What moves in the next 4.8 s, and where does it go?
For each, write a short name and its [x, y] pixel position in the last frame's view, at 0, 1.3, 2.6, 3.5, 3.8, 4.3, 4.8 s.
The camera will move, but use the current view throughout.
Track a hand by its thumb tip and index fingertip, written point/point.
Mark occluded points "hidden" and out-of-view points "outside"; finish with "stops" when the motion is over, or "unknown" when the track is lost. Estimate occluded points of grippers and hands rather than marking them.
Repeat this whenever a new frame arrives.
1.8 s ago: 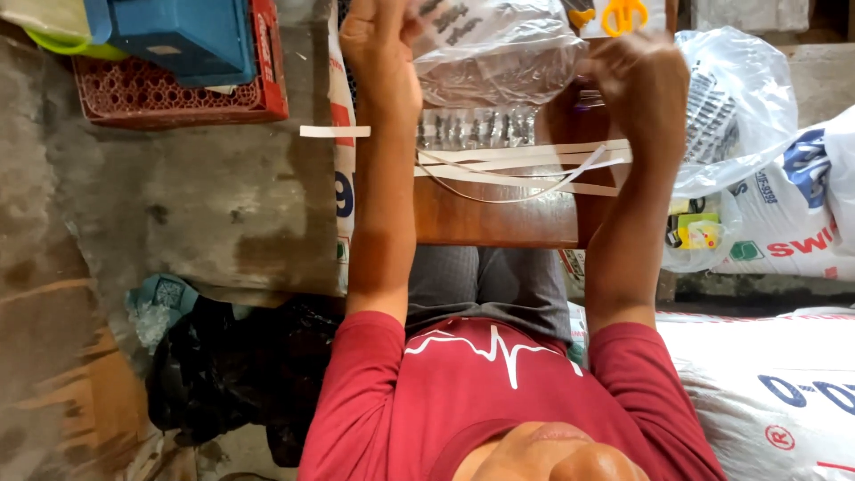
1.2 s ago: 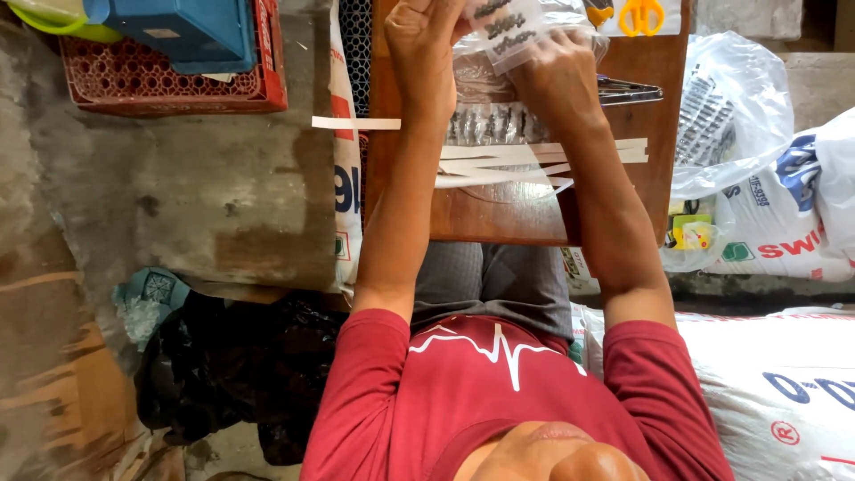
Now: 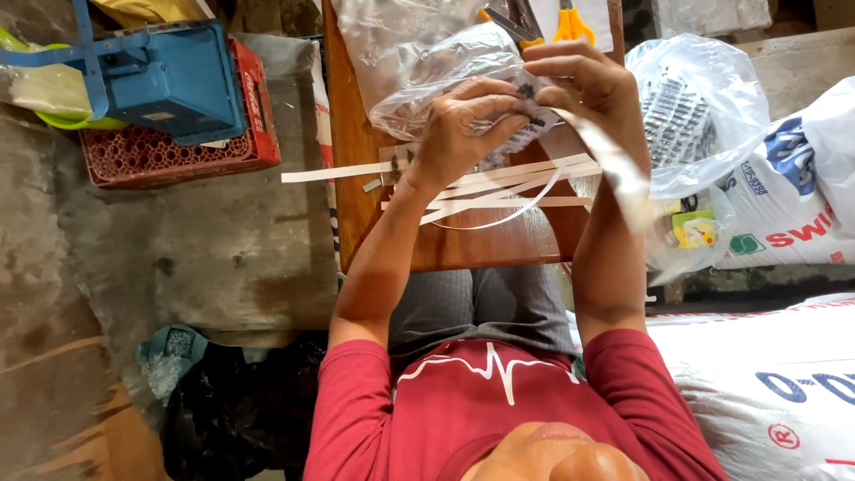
purple stapler: [560, 116] [560, 116] [560, 116] [560, 116] [560, 116] [549, 116] [589, 63]
paper strip with stapled sachets: [524, 127] [519, 142] [506, 139] [508, 135] [503, 126] [487, 127] [501, 132]
small clear sachet of dark bits: [529, 92] [543, 102] [519, 101] [528, 101] [524, 92] [498, 83] [518, 97]
left hand: [523, 118]/[529, 106] [526, 117]/[524, 115] [514, 105]/[514, 108] [512, 104]/[513, 101] [502, 99]/[504, 101] [483, 88]/[488, 90] [503, 101]/[504, 101]
right hand: [537, 95]/[526, 70] [539, 83]/[552, 83] [514, 86]/[532, 86] [539, 75]/[552, 81] [560, 64]/[564, 68] [549, 141]/[544, 102] [579, 94]/[594, 60]

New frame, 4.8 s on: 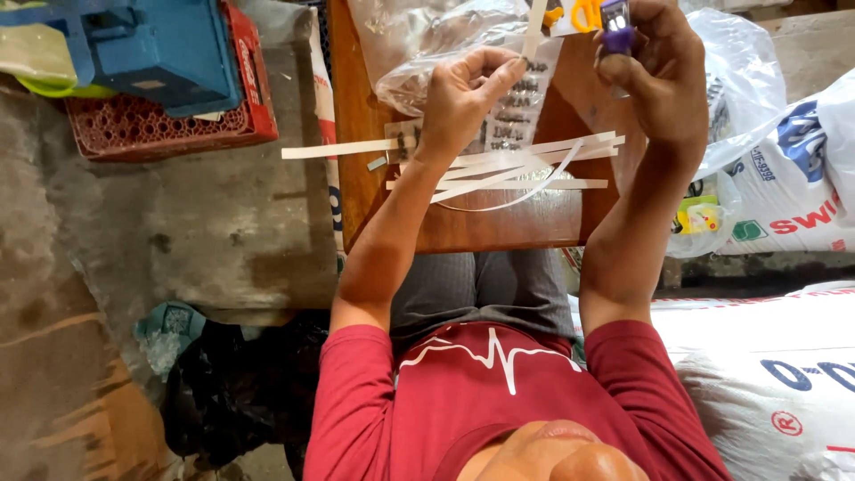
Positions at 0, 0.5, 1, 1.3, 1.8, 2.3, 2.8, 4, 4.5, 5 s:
purple stapler: [616, 29] [606, 50] [593, 70] [586, 81] [586, 81] [583, 77] [572, 69] [570, 91] stops
paper strip with stapled sachets: [517, 104] [525, 106] [535, 112] [536, 118] [536, 119] [531, 118] [524, 117] [386, 58] [400, 59] [492, 114]
left hand: [521, 69]/[522, 70] [530, 77]/[531, 75] [544, 86]/[543, 76] [548, 89]/[549, 79] [548, 88]/[549, 76] [543, 88]/[546, 73] [536, 84]/[539, 68] [334, 13]/[312, 9] [353, 12]/outside [492, 82]/[497, 83]
right hand: [603, 63]/[622, 25] [590, 85]/[604, 36] [566, 95]/[583, 42] [548, 112]/[562, 57] [550, 105]/[561, 61] [547, 101]/[563, 66] [537, 86]/[554, 56] [454, 72]/[449, 58] [473, 79]/[481, 77] [551, 40]/[570, 44]

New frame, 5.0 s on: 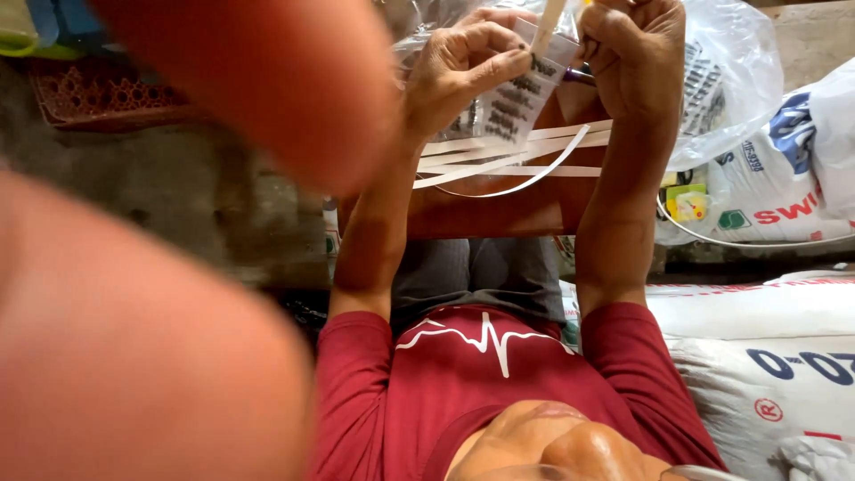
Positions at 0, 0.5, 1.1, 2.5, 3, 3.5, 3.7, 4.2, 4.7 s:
paper strip with stapled sachets: [518, 96] [538, 82] [548, 95] [565, 107] [566, 110] [563, 111] [561, 112] [553, 116] [554, 107]
small clear sachet of dark bits: hidden hidden hidden [601, 57] [598, 57] [596, 63] [595, 67] [586, 78] [581, 62]
left hand: [521, 61]/[525, 63] [532, 53]/[540, 51] [543, 62]/[553, 59] [577, 76]/[575, 80] [582, 76]/[574, 84] [581, 85]/[579, 80] [581, 88]/[579, 85] [576, 80]/[574, 75] [568, 70]/[566, 64]
right hand: [584, 18]/[605, 23] [607, 16]/outside [579, 30]/[579, 31] [607, 26]/[615, 29] [587, 32]/[607, 33] [585, 41]/[599, 36] [584, 47]/[594, 40] [567, 59]/[579, 47] [589, 37]/[589, 37]

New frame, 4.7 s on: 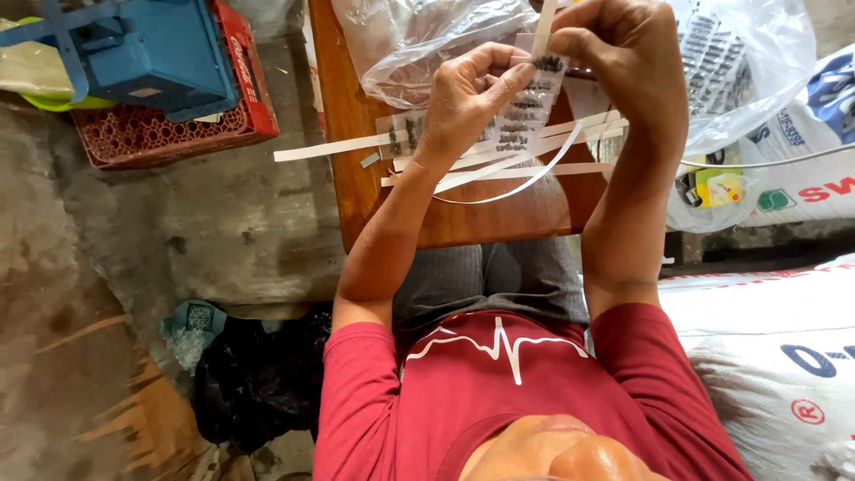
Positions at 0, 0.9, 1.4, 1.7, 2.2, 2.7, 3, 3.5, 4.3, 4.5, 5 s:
purple stapler: [568, 72] [568, 72] [568, 72] [568, 72] [568, 72] [568, 72] [568, 72] [566, 59] [576, 55] [570, 61] [561, 58]
paper strip with stapled sachets: [525, 110] [518, 107] [516, 105] [516, 105] [511, 97] [513, 99] [514, 99] [503, 96] [517, 110] stops
small clear sachet of dark bits: [546, 63] [538, 64] [535, 65] [535, 63] [530, 56] [534, 59] [536, 60] [517, 47] hidden hidden hidden
left hand: [533, 73]/[532, 66] [526, 64]/[528, 56] [526, 64]/[526, 64] [525, 62]/[525, 62] [516, 61]/[519, 55] [522, 63]/[524, 58] [522, 64]/[525, 58] [502, 51]/[504, 49] [531, 74]/[531, 63] stops
right hand: [553, 37]/[553, 37] [529, 38]/[535, 46] [521, 40]/[536, 47] [523, 37]/[534, 46] outside/[554, 13] [545, 33]/[548, 33] [550, 33]/[549, 34] [561, 88]/[577, 38] [544, 85]/[560, 20] [531, 90]/[556, 41] [524, 78]/[541, 48]

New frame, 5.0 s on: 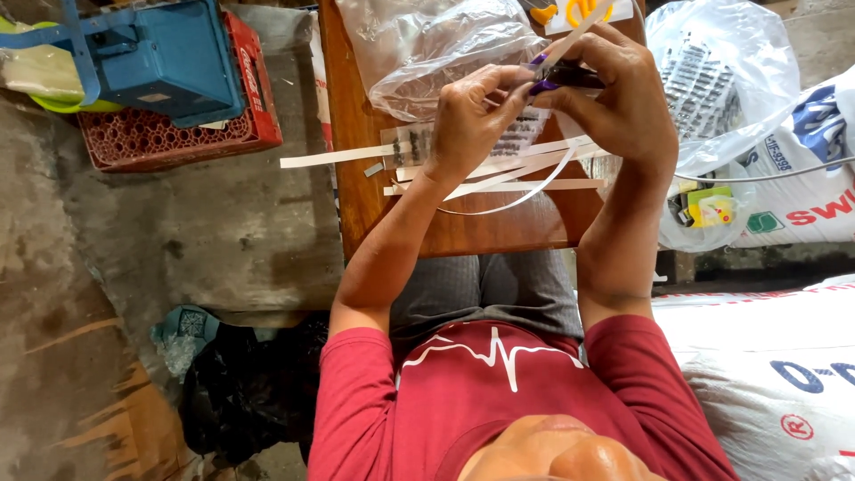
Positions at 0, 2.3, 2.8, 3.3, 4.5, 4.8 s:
purple stapler: [564, 75] [579, 87] [579, 87] [579, 87] hidden hidden
paper strip with stapled sachets: [521, 127] hidden hidden [409, 97] [512, 156] [521, 152]
right hand: [527, 93]/[544, 66] [495, 77]/[462, 49] [488, 72]/[473, 71] [482, 75]/[474, 64] [551, 86]/[544, 100] [552, 77]/[546, 96]

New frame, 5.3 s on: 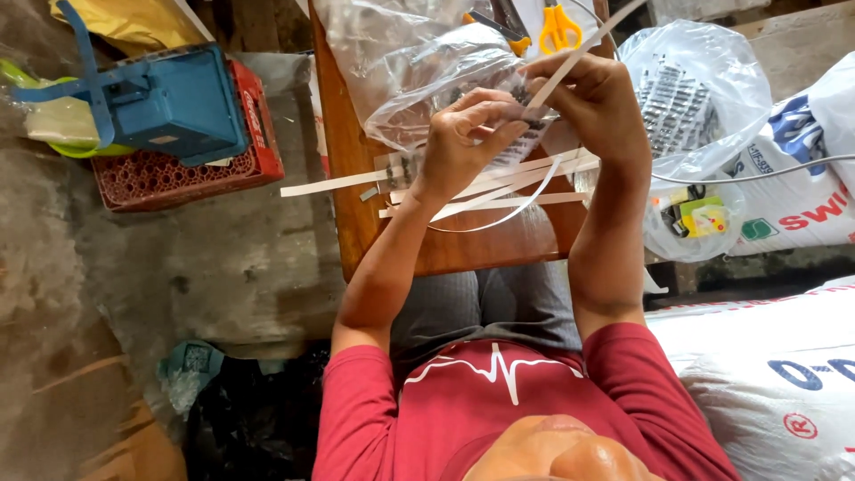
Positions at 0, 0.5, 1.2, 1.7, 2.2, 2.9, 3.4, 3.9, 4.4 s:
paper strip with stapled sachets: [518, 136] [451, 127] [480, 135] [507, 140] [495, 139] [513, 149] [512, 148] [501, 149] [498, 146]
small clear sachet of dark bits: [521, 94] [537, 95] [527, 91] [541, 78] [556, 64] [525, 99] [520, 99] [515, 107] [516, 110]
left hand: [522, 127]/[526, 113] [427, 88]/[424, 86] [465, 100]/[467, 100] [511, 119]/[515, 114] [494, 108]/[500, 102] [520, 123]/[521, 118] [505, 119]/[512, 109] [505, 108]/[507, 112] [504, 108]/[506, 112]
right hand: [534, 82]/[527, 76] [544, 69]/[546, 85] [535, 66]/[531, 72] [524, 80]/[514, 80] [571, 46]/[571, 57] [526, 87]/[546, 87] [523, 81]/[542, 84] [506, 91]/[525, 91] [507, 90]/[530, 92]

